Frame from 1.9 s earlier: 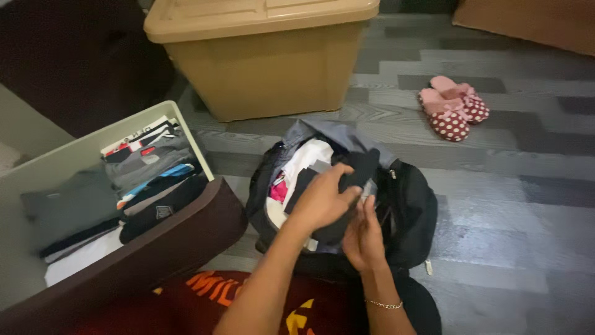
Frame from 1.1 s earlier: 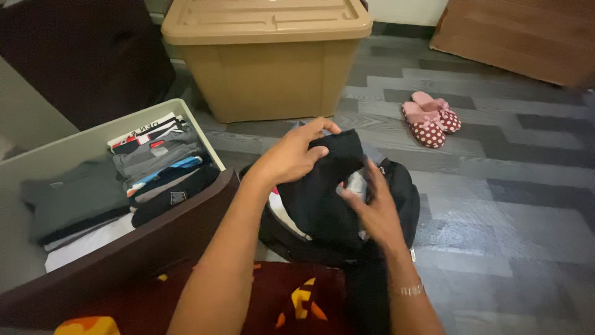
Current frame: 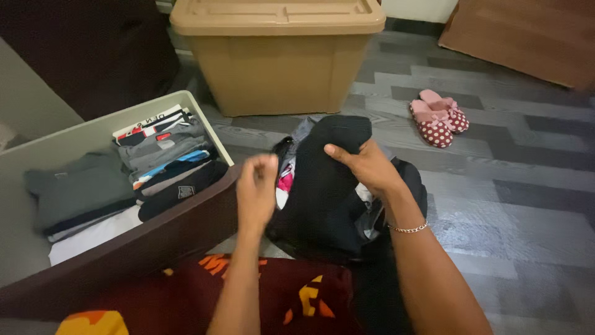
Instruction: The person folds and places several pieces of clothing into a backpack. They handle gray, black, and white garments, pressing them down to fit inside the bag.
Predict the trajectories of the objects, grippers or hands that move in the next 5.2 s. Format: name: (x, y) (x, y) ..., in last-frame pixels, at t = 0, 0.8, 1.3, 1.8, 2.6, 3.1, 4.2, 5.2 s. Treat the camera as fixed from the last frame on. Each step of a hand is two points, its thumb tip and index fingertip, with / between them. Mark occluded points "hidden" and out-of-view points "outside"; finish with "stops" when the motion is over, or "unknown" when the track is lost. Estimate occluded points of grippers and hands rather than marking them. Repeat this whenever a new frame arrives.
black and gray T-shirt: (321, 186) (321, 155) (361, 100) (368, 52) (342, 62) (314, 190) stops
left hand: (275, 160)/(273, 158) (293, 109)/(302, 96) (288, 81)/(296, 72) (339, 137)/(346, 141) (325, 80)/(341, 74) (300, 184)/(307, 181) (285, 204)/(284, 216) (288, 219)/(277, 218)
right hand: (327, 148)/(327, 136) (318, 136)/(329, 84) (367, 49)/(380, 28) unknown

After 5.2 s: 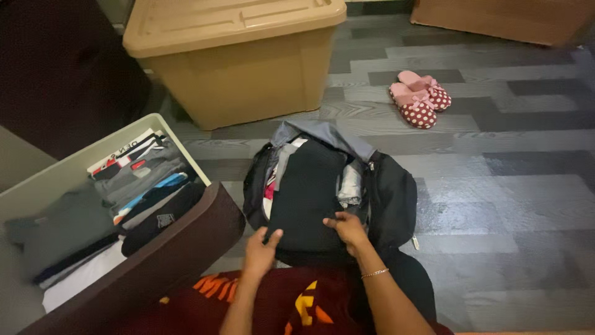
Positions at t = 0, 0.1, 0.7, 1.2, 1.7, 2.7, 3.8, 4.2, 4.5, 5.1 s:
black and gray T-shirt: (307, 200) (301, 204) (299, 205) (293, 217) (289, 213) (304, 205) (292, 201) (290, 203) stops
left hand: (280, 231)/(269, 230) (268, 237)/(259, 240) (281, 191)/(270, 184) (299, 168)/(289, 163) (296, 171)/(290, 161) (298, 183)/(282, 168) (309, 237)/(270, 205) (309, 237)/(268, 206) (310, 237)/(269, 207) (309, 238)/(268, 212)
right hand: (323, 221)/(335, 214) (319, 229)/(330, 221) (339, 190)/(340, 183) (334, 189)/(327, 180) (324, 190)/(319, 182) (329, 180)/(333, 180) (279, 219)/(269, 201) (286, 205)/(278, 189) (285, 184)/(277, 169) (279, 177)/(279, 159)

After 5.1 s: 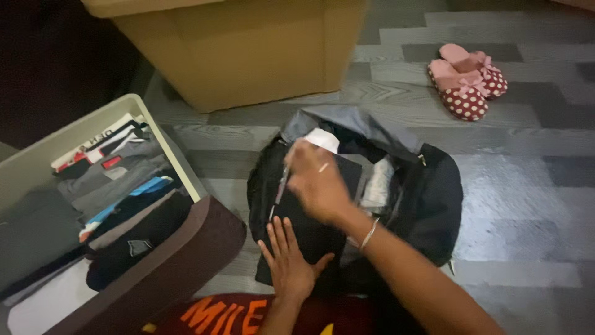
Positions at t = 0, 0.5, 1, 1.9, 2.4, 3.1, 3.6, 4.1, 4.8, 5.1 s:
black and gray T-shirt: (307, 216) (310, 213) (309, 214) (308, 214) (307, 216) (320, 206) (309, 213) (308, 219) (302, 216) (302, 222)
left hand: (330, 258)/(282, 223) (331, 259)/(283, 219) (333, 258)/(283, 222) (329, 259)/(281, 220) (331, 256)/(281, 219) (314, 207)/(302, 186) (329, 241)/(308, 206) (329, 299)/(309, 245) (317, 221)/(288, 192) (332, 256)/(288, 216)
right hand: (297, 184)/(297, 159) (299, 224)/(291, 199) (321, 190)/(321, 167) (283, 215)/(278, 190) (301, 155)/(301, 137) (330, 208)/(327, 187) (305, 200)/(302, 176) (309, 193)/(314, 167) (287, 205)/(283, 184) (285, 210)/(281, 186)

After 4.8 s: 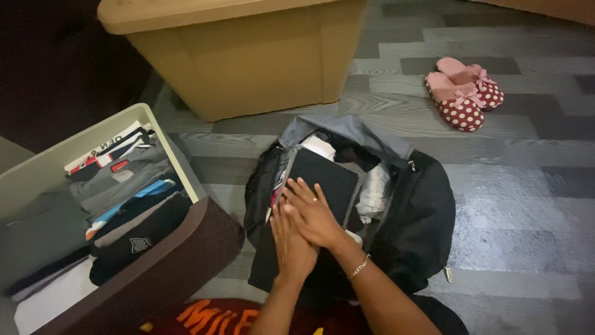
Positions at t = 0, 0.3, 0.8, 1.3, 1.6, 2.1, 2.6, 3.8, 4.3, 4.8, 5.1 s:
black and gray T-shirt: (303, 220) (303, 225) (303, 227) (309, 221) (305, 216) (329, 181) (364, 166) (314, 200) (318, 203) stops
left hand: (318, 225)/(289, 195) (333, 259)/(290, 219) (334, 278)/(297, 237) (321, 298)/(301, 250) (299, 293)/(303, 258) (316, 219)/(312, 206) (380, 90)/(357, 89) (262, 238)/(267, 240) (295, 238)/(272, 220) (323, 233)/(298, 202) (322, 233)/(295, 207)
right hand: (289, 208)/(285, 188) (287, 213)/(283, 190) (294, 190)/(299, 163) (308, 170)/(313, 150) (347, 179)/(348, 168) (371, 199)/(366, 191) (361, 204)/(333, 205) (358, 161)/(363, 158) (353, 167)/(374, 144) (298, 216)/(293, 192) (313, 202)/(310, 179)

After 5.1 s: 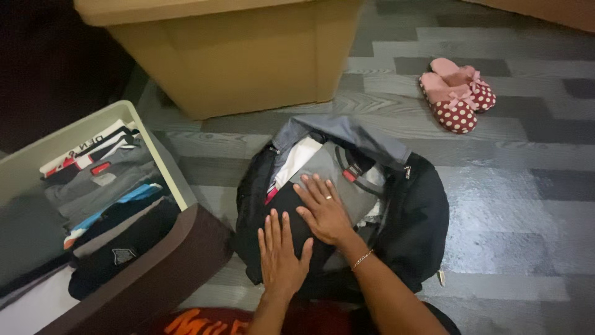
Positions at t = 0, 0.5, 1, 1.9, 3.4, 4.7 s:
left hand: (309, 240)/(282, 213) (307, 253)/(275, 222) (293, 252)/(270, 228) (301, 254)/(266, 223) (294, 253)/(270, 226) (331, 230)/(323, 200)
right hand: (300, 208)/(298, 185) (312, 188)/(319, 166) (327, 174)/(332, 156) (307, 195)/(312, 170) (321, 186)/(326, 167) (379, 191)/(383, 178)

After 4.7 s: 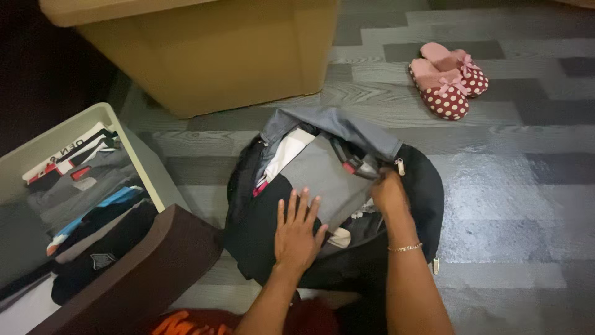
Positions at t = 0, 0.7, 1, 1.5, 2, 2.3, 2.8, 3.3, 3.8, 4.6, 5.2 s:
black and gray T-shirt: (297, 207) (298, 207) (298, 206) (295, 210) (297, 212) (301, 207) (303, 206) (307, 204) (327, 205) (340, 186) (308, 218)
left hand: (326, 226)/(317, 195) (317, 231)/(297, 198) (300, 237)/(273, 209) (273, 242)/(254, 221) (274, 239)/(249, 217) (269, 248)/(239, 228) (257, 247)/(223, 237) (267, 232)/(262, 227) (253, 233)/(299, 238) (254, 155)/(286, 148) (290, 158)/(288, 152)
right hand: (376, 183)/(381, 170) (329, 182)/(339, 161) (346, 171)/(357, 156) (269, 206)/(270, 180) (292, 193)/(300, 168) (316, 173)/(326, 152) (323, 166)/(332, 150) (270, 247)/(285, 215) (311, 197)/(309, 201) (419, 159)/(399, 154) (332, 275)/(347, 274)

